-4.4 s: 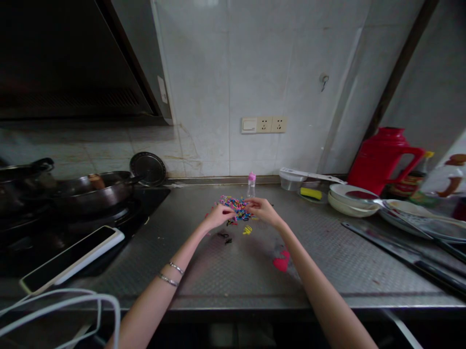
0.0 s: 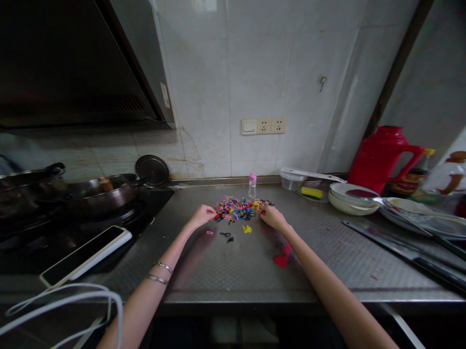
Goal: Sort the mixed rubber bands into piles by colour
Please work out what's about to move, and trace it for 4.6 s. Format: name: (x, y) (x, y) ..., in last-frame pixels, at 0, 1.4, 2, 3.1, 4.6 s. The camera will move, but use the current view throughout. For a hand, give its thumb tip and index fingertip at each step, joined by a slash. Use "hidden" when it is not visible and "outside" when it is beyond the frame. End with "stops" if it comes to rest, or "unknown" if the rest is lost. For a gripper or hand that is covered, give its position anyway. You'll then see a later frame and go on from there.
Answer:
black rubber band: hidden (226, 221) (230, 239) stops
left hand: (217, 214)/(217, 217) (220, 208)/(221, 210) (214, 217)/(217, 216) (215, 209)/(216, 211) (235, 208)/(236, 209)
right hand: (262, 215)/(259, 214) (233, 225)/(225, 224) (245, 213)/(239, 212) (253, 209)/(248, 209) (264, 211)/(264, 209)

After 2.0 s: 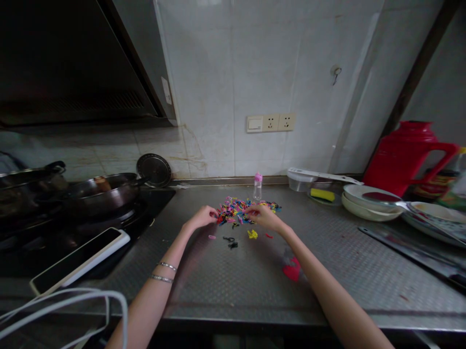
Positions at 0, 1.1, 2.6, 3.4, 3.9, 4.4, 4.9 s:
left hand: (217, 219)/(220, 219) (218, 212)/(218, 213) (239, 210)/(241, 212) (229, 210)/(230, 210) (231, 213)/(232, 215) stops
right hand: (250, 216)/(244, 215) (259, 213)/(253, 212) (270, 214)/(270, 212) (265, 212)/(263, 213) (266, 215)/(266, 213) (267, 214)/(265, 208) (269, 209)/(267, 203)

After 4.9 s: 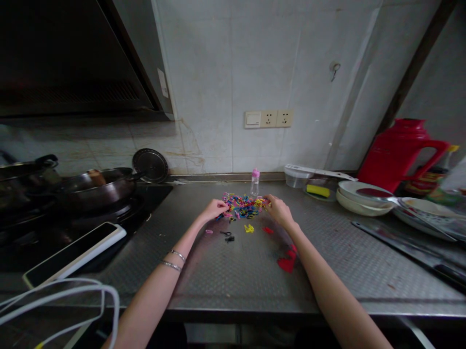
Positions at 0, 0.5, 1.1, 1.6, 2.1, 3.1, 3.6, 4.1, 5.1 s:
left hand: (229, 208)/(230, 211) (229, 212)/(230, 213) (231, 222)/(229, 222) (228, 222)/(229, 223) (226, 219)/(228, 220) (227, 215)/(228, 216) (225, 209)/(226, 209) stops
right hand: (266, 204)/(264, 199) (261, 211)/(253, 209) (268, 219)/(260, 217) (256, 211)/(249, 211) (254, 211)/(248, 211) (254, 216)/(250, 216) (257, 216)/(251, 212) (258, 215)/(252, 211) (255, 215)/(254, 217)

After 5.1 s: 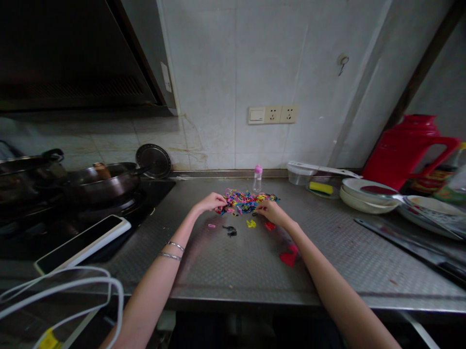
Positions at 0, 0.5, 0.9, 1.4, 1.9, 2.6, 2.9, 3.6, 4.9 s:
yellow rubber band: (256, 211) (251, 218) (251, 223) (251, 223) (251, 223) hidden hidden hidden hidden
blue rubber band: hidden hidden hidden hidden hidden (241, 208) (241, 208) (242, 208) (278, 219)
left hand: (228, 204)/(228, 206) (222, 211)/(221, 213) (221, 215)/(220, 215) (220, 214)/(222, 216) (226, 210)/(227, 213) (238, 212)/(239, 214) (239, 213)/(240, 212) (241, 209)/(242, 212) (257, 208)/(247, 217)
right hand: (257, 211)/(256, 212) (253, 218)/(252, 219) (253, 214)/(252, 216) (258, 205)/(257, 211) (255, 206)/(253, 208) (243, 212)/(240, 210) (245, 211)/(242, 210) (244, 209)/(242, 209) (283, 220)/(279, 219)

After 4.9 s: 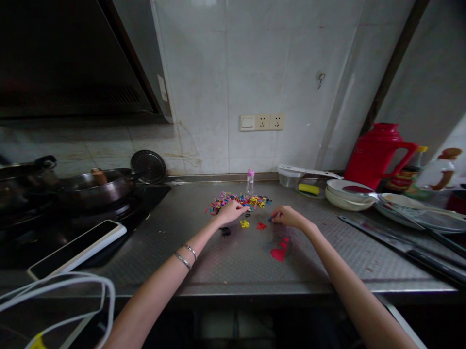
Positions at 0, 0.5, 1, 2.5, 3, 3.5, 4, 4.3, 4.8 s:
blue rubber band: hidden hidden hidden hidden hidden (253, 206) (258, 202) (266, 212) (268, 217)
left hand: (250, 209)/(241, 218) (214, 198)/(214, 206) (208, 203)/(208, 203) (253, 225)/(254, 226) (250, 214)/(251, 214) (223, 198)/(223, 199) (220, 199)/(220, 200) (219, 202)/(219, 203) (209, 214)/(212, 212)
right hand: (274, 220)/(271, 219) (275, 217)/(268, 216) (261, 205)/(255, 206) (261, 208)/(253, 208) (259, 209)/(252, 208) (256, 209)/(253, 210) (263, 205)/(260, 207) (268, 210)/(266, 212) (261, 207)/(261, 210)

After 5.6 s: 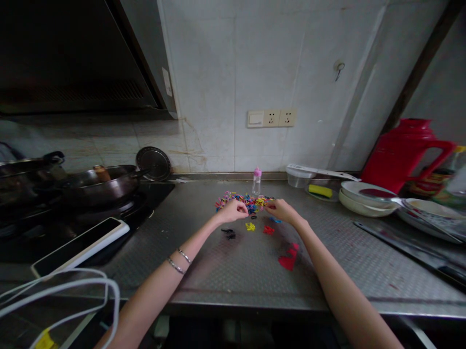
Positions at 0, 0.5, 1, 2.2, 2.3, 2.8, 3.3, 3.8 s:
blue rubber band: (247, 210) (256, 217) hidden hidden hidden hidden (276, 222) (276, 222)
black rubber band: (254, 217) (253, 216) (251, 215) (229, 228) stops
left hand: (247, 216)/(248, 217) (258, 221)/(258, 220) (231, 198)/(232, 199) (225, 218)/(226, 218) (224, 217)/(226, 218) (221, 214)/(224, 217) (223, 217)/(225, 220) (228, 216)/(229, 215)
right hand: (266, 209)/(267, 213) (264, 211)/(259, 212) (256, 216)/(250, 217) (245, 214)/(241, 214) (246, 214)/(242, 214) (247, 216)/(241, 215) (242, 216)/(235, 216) (242, 215)/(236, 215)

